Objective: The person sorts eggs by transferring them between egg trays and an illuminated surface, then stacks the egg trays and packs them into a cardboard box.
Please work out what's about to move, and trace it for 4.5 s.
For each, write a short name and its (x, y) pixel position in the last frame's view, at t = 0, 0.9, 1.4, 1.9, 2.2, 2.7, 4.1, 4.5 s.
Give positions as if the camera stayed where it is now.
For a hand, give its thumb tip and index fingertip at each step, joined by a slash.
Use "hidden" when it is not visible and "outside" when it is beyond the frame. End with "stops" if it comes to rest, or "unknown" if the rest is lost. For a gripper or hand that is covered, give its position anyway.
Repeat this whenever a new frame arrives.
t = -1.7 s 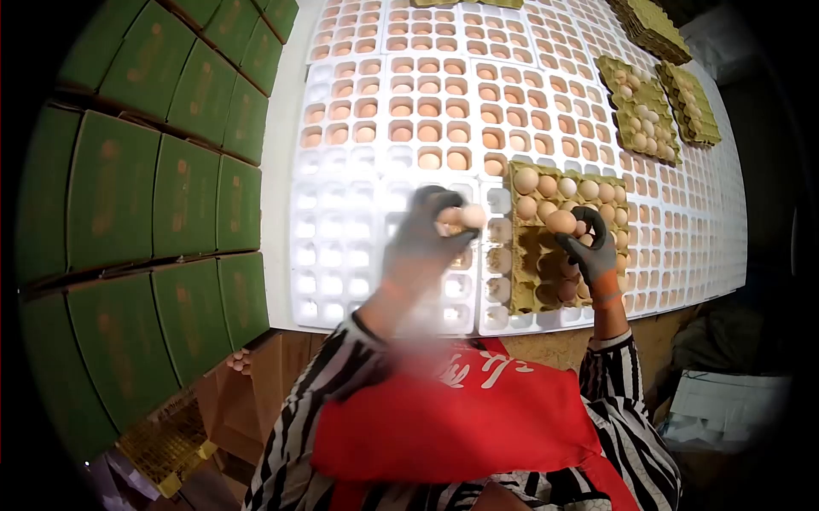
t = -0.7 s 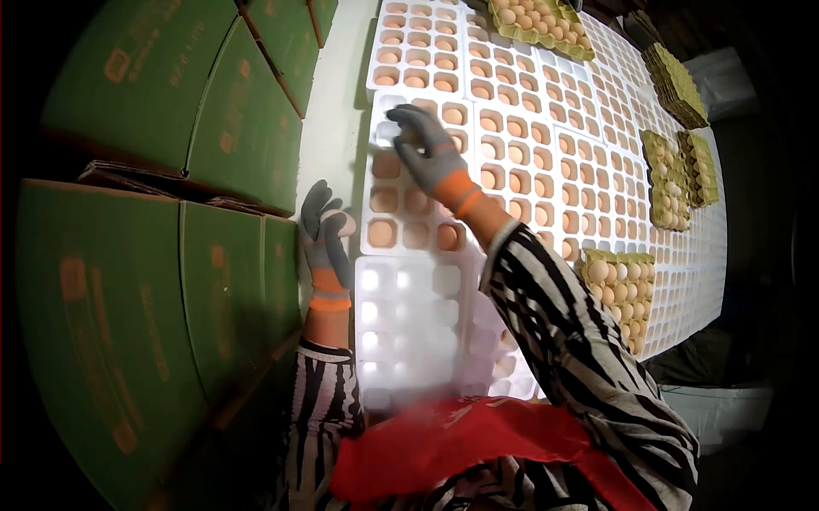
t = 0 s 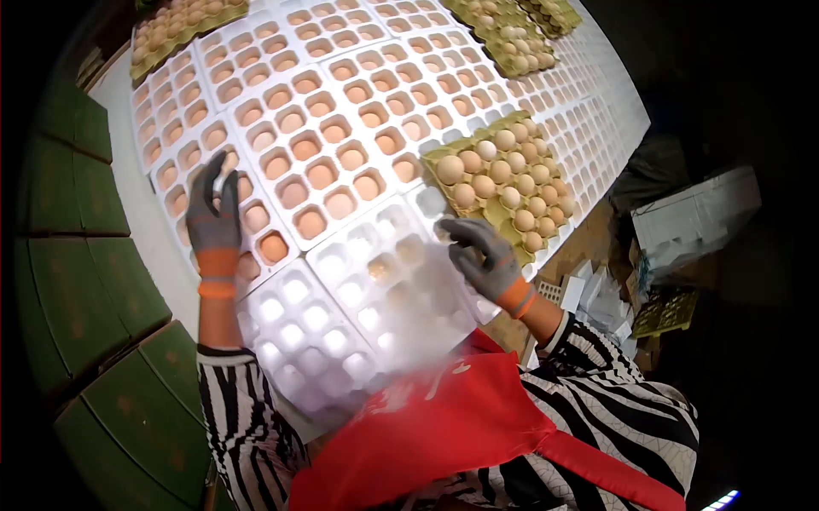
white egg: (486, 149) (486, 149) (519, 146) (551, 143) (477, 214) hidden hidden hidden
left hand: (231, 176)/(221, 156) (494, 172)/(487, 152) (500, 170)/(494, 153) (515, 201)/(510, 191) (388, 281)/(355, 270) (281, 320)/(265, 301) (537, 245)/(531, 227) (518, 224)/(511, 204)
right hand: (457, 248)/(449, 219) (518, 181)/(507, 166) (502, 156)/(496, 139) (565, 149)/(555, 134) (500, 231)/(492, 196) (364, 264)/(345, 243) (555, 232)/(554, 220) (554, 215)/(548, 201)

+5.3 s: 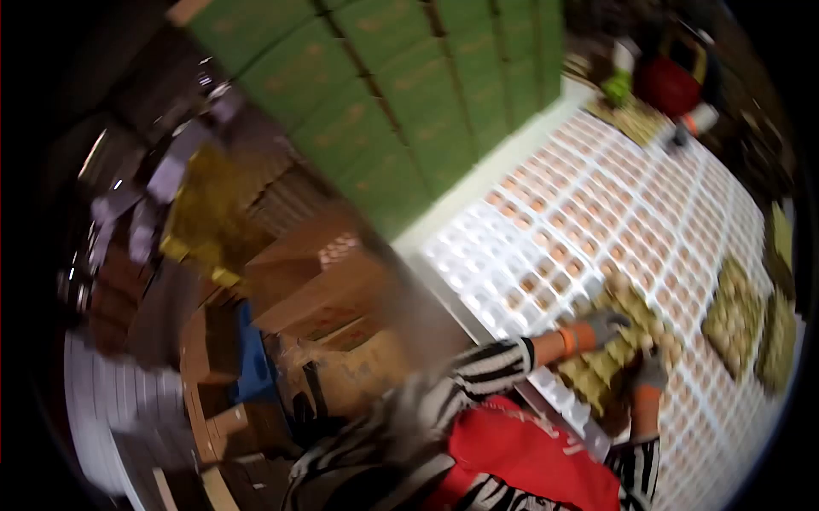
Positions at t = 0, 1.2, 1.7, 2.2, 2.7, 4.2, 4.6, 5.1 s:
left hand: (617, 330)/(625, 323) (501, 238)/(502, 218) (482, 202)/(487, 188) (485, 215)/(495, 207) (491, 224)/(493, 216) (647, 383)/(656, 375) (647, 374)/(651, 367) (545, 251)/(551, 270)
right hand: (634, 362)/(645, 343) (523, 258)/(541, 246) (563, 270)/(574, 262) (561, 290)/(571, 272) (643, 436)/(653, 422) (663, 380)/(676, 365) (674, 395)/(684, 390) (589, 291)/(592, 275)

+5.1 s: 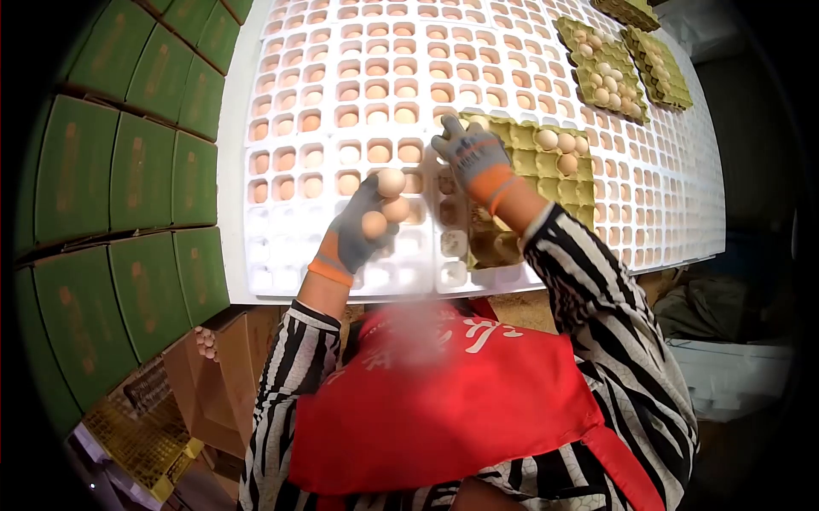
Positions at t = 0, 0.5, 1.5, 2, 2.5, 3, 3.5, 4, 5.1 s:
pale egg: (546, 139) (546, 139) (546, 139) (548, 141) (529, 146) (506, 152) hidden hidden hidden
light brown egg: (566, 142) (566, 142) (566, 142) (566, 142) (553, 141) (535, 139) hidden hidden hidden
pale egg: (581, 146) (581, 146) (581, 146) (581, 146) (595, 143) (577, 171) (339, 211) (253, 222) hidden
brown egg: (567, 164) (567, 164) (567, 164) (584, 167) (613, 157) (584, 206) (363, 215) hidden hidden
left hand: (374, 181)/(399, 190) (401, 222)/(393, 195) (370, 222)/(368, 202) (556, 161)/(564, 133) (577, 155)/(579, 134) (535, 155)/(527, 124) (285, 218)/(278, 196) (247, 259)/(250, 252) (481, 150)/(476, 107)
right hand: (457, 170)/(445, 150) (439, 177)/(433, 163) (563, 195)/(563, 177) (594, 176)/(594, 155) (609, 152)/(606, 137) (587, 183)/(578, 165) (334, 223)/(335, 198) (253, 229)/(243, 215) (620, 230)/(628, 212)

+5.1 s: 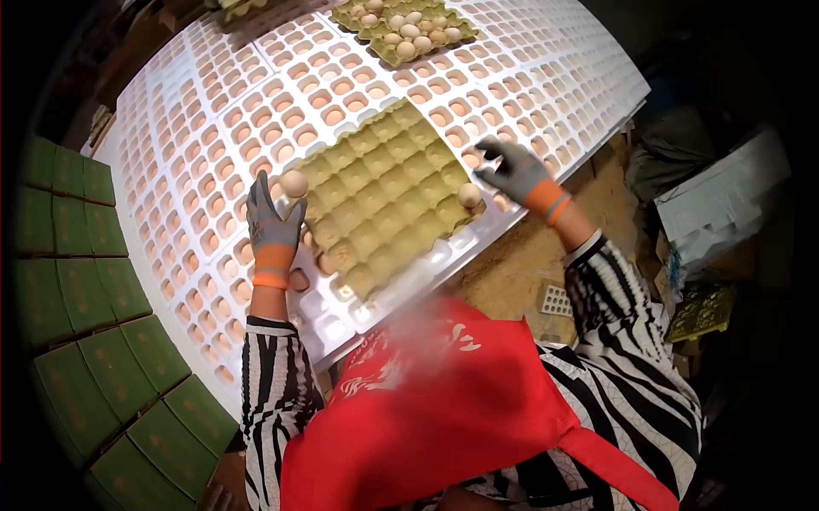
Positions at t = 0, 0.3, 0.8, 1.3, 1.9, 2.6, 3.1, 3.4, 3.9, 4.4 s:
green pulp egg tray: (381, 194) (381, 194) (381, 194) (381, 194) (381, 194) (378, 199) (453, 101) (525, 41) (596, 46) (597, 51)
large light brown egg: (293, 184) (294, 183) (362, 134) (390, 142) (376, 181) (467, 175) (613, 138) (661, 177) (625, 161) hidden
pale cream egg: (470, 194) (469, 195) (474, 136) (456, 162) (455, 192) (487, 200) (611, 170) (654, 192) (623, 168) hidden
left hand: (297, 205)/(268, 175) (305, 195)/(287, 167) (373, 142)/(332, 125) (397, 154)/(368, 137) (373, 196)/(367, 182) (323, 249)/(319, 246) (413, 175)/(407, 158) (563, 75)/(570, 72) (585, 61)/(581, 65) (583, 60)/(579, 65)
right hand: (478, 171)/(479, 145) (480, 208)/(465, 182) (493, 123)/(465, 111) (458, 149)/(426, 124) (456, 154)/(425, 149) (479, 168)/(469, 178) (626, 140)/(605, 130) (667, 180)/(658, 174) (629, 162)/(623, 160) (595, 108)/(596, 105)

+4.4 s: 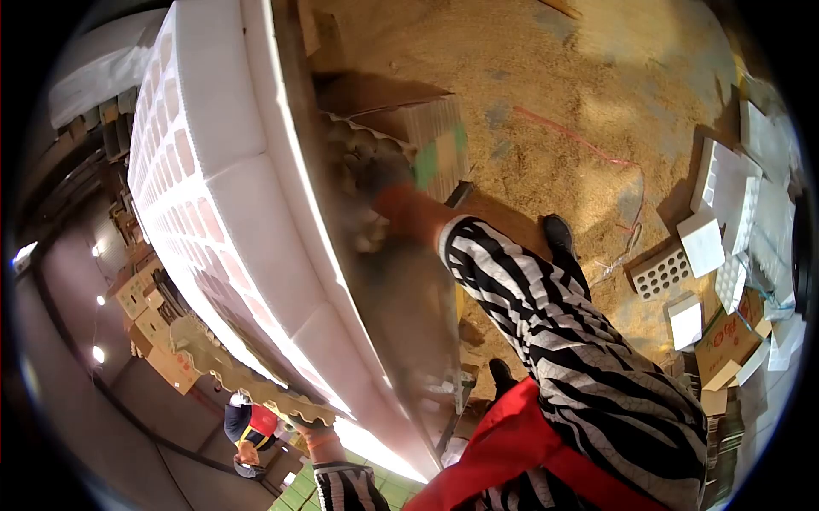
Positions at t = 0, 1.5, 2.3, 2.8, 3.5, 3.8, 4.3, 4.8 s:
green pulp egg tray: (243, 370) (470, 494) outside outside outside outside outside outside
left hand: (282, 400)/(289, 390) (491, 506)/(491, 499) outside outside outside (484, 510)/outside outside (499, 501)/(496, 499)
right hand: (360, 186)/(351, 162) (449, 498)/(435, 491) outside outside outside/(445, 510) (453, 509)/(447, 506) (474, 501)/(470, 498) (492, 497)/(486, 494)

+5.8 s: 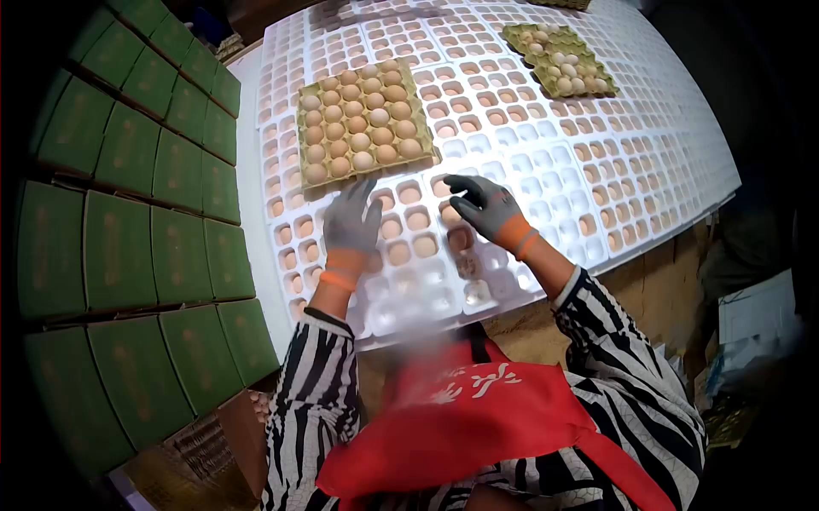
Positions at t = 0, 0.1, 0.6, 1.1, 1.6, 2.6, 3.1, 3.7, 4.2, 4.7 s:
cream egg: (409, 148) (409, 148) (434, 119) (439, 118) hidden hidden hidden hidden hidden hidden
light brown egg: (362, 161) (362, 154) (363, 126) (360, 144) hidden hidden hidden hidden hidden hidden
left hand: (378, 206)/(372, 184) (383, 175)/(373, 150) (358, 132)/(355, 125) (364, 123)/(365, 111) (376, 117)/(372, 104) (491, 142)/(473, 130) (455, 131)/(437, 127) (428, 158)/(420, 137) (360, 170)/(363, 151) (362, 148)/(363, 129)
right hand: (453, 204)/(450, 185) (434, 166)/(430, 148) (432, 123)/(431, 113) (425, 107)/(424, 92) (405, 115)/(407, 97) (535, 135)/(535, 120) (565, 107)/(555, 95) (529, 119)/(523, 103) (397, 92)/(389, 77) (380, 102)/(377, 86)

